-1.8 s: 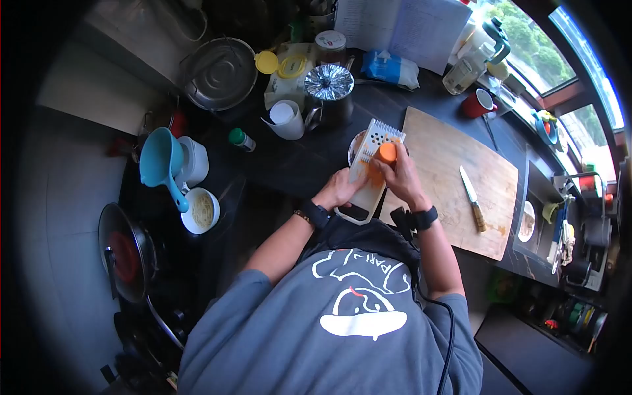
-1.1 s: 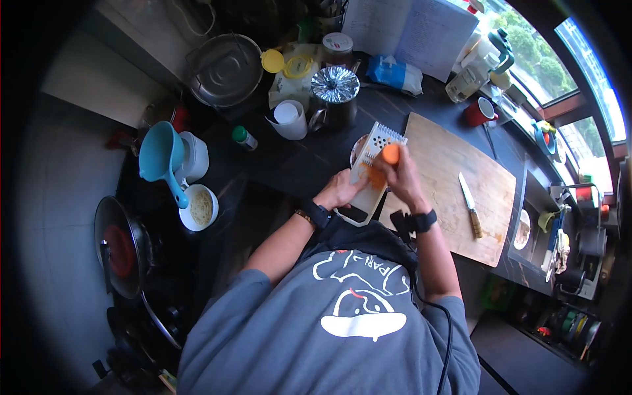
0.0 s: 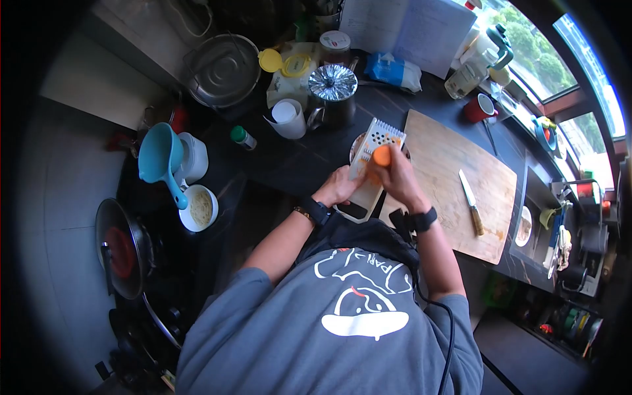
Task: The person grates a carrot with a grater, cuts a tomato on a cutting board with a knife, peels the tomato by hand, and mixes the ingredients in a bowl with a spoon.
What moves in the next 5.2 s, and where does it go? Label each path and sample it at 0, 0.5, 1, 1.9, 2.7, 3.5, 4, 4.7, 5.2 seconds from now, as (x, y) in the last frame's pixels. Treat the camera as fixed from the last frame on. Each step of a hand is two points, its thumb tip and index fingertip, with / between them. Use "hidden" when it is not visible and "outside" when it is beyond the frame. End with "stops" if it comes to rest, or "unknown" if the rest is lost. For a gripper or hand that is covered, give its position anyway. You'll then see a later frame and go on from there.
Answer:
carrot piece: (381, 157) (389, 140) (382, 150) (382, 143) (376, 146) (383, 146) (378, 157) (372, 161) (381, 143)
right hand: (374, 164)/(383, 146) (378, 147)/(389, 138) (374, 156)/(384, 146) (372, 149)/(385, 137) (368, 155)/(379, 142) (374, 156)/(384, 138) (369, 167)/(378, 148) (364, 173)/(373, 152) (372, 154)/(382, 141)

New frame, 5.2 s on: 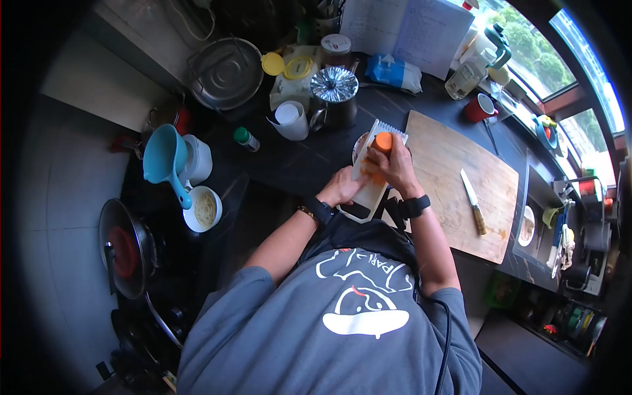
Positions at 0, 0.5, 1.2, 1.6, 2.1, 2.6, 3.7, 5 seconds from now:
white flat grater: (373, 170) (374, 171) (374, 172) (375, 171) (375, 172) (368, 166) (382, 145) (371, 150)
carrot piece: (382, 143) (380, 158) (390, 153) (393, 153) (395, 152) (396, 149) (413, 156) (447, 159)
left hand: (370, 175)/(364, 177) (371, 178)/(365, 179) (370, 178)/(363, 179) (371, 178)/(363, 179) (370, 179)/(364, 180) (366, 173)/(361, 175) (371, 170)/(369, 163) (364, 170)/(366, 159)
right hand: (374, 154)/(383, 141) (370, 165)/(383, 150) (380, 160)/(391, 149) (384, 161)/(395, 146) (384, 159)/(396, 146) (385, 153)/(397, 142) (407, 155)/(412, 148) (405, 165)/(412, 135)

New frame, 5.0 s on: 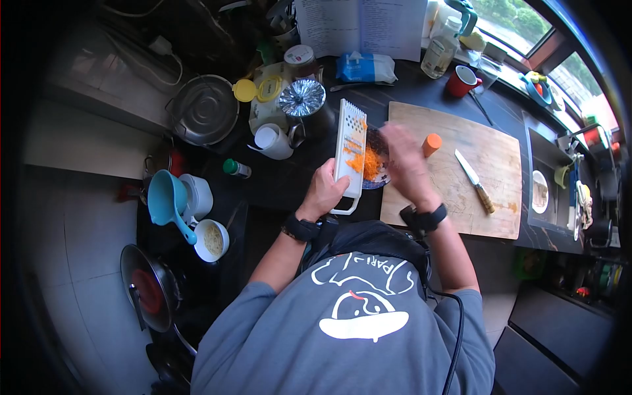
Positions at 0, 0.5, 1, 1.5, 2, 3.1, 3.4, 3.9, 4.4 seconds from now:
white flat grater: (351, 154) (349, 149) (355, 148) (358, 147) (359, 145) (355, 158) (350, 173) (351, 172) (355, 166)
left hand: (347, 176)/(347, 165) (343, 171)/(345, 160) (349, 174)/(348, 163) (352, 175)/(350, 165) (354, 174)/(351, 162) (344, 184)/(344, 172) (339, 197)/(343, 184) (337, 197)/(340, 184) (331, 197)/(348, 174)
right hand: (388, 161)/(386, 130) (366, 198)/(349, 168) (369, 183)/(359, 156) (366, 175)/(369, 152) (365, 167)/(368, 155) (376, 149)/(379, 132) (375, 147)/(376, 137) (381, 144)/(382, 140) (393, 152)/(389, 145)

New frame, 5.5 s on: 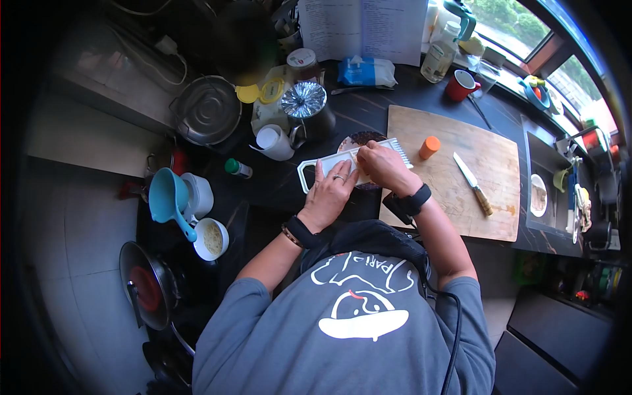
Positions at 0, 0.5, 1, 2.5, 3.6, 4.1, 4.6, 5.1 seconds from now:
white flat grater: (353, 163) (347, 164) (339, 144) (540, 226) (519, 134) stops
red tomato: (537, 94) (537, 94) (537, 94) (537, 94) (537, 94) (536, 93) (542, 91) (549, 88)
left hand: (346, 185)/(355, 170) (340, 185)/(348, 169) (325, 183)/(329, 162) (447, 262)/(447, 260) (477, 259)/(474, 257) (481, 272)/(476, 271) (481, 275)/(475, 275) (482, 261)/(479, 259)
right hand: (365, 165)/(365, 161) (371, 163)/(372, 158) (376, 159)/(372, 152) (543, 238)/(542, 231) (529, 148)/(527, 143) (536, 94)/(540, 92) (526, 90)/(534, 87) (546, 91)/(549, 81)

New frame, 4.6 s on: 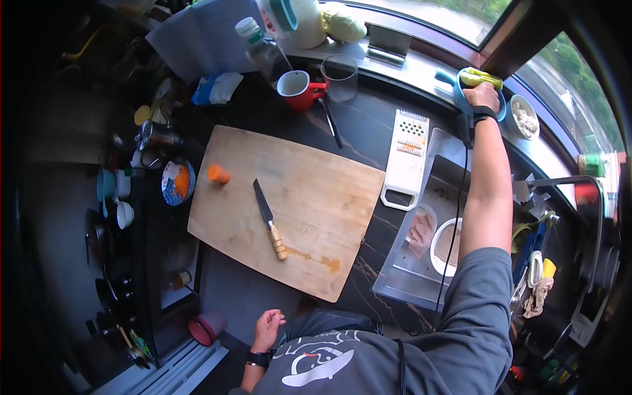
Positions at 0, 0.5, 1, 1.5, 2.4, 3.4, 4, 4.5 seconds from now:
wooden-handled knife: (270, 220) (270, 220) (270, 220) (267, 221) (247, 243) (241, 244) (242, 240) (245, 239)
red tomato: (475, 89) (474, 80) (237, 231) (228, 224) (236, 222) stops
left hand: (278, 314)/(279, 312) (265, 302)/(268, 298) (221, 259)/(223, 253) (226, 237)/(218, 217) (234, 228)/(226, 214) stops
right hand: (464, 90)/(486, 88) (464, 86)/(479, 66) (244, 239)/(228, 220) (268, 243)/(267, 226) (247, 260)/(252, 250) (244, 257)/(253, 257) (244, 250)/(254, 249) (248, 249)/(257, 248)

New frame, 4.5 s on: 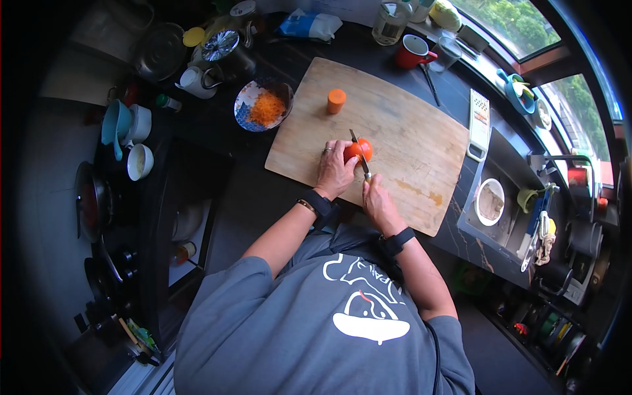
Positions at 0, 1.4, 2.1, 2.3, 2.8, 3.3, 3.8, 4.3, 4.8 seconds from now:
wooden-handled knife: (366, 171) (382, 204) (440, 157) (446, 146) stops
red tomato: (357, 151) (361, 157) (358, 155) (359, 154) (360, 153) (354, 156) (344, 152) (324, 123) (320, 104)
tomato half with stem: hidden hidden hidden hidden hidden hidden (372, 154) (379, 160) (383, 162)
left hand: (354, 158)/(349, 143) (354, 158)/(350, 142) (357, 168)/(349, 141) (358, 168)/(351, 141) (355, 169)/(353, 143) (355, 170)/(350, 142) (349, 162)/(343, 139) (330, 132)/(321, 115) (327, 115)/(316, 99)
right hand: (364, 183)/(372, 184) (385, 218)/(391, 217) (437, 170)/(447, 168) (444, 158)/(453, 155) (395, 167)/(399, 142) (366, 158)/(362, 137) (368, 167)/(378, 142) (372, 173)/(387, 147) (376, 174)/(392, 149)

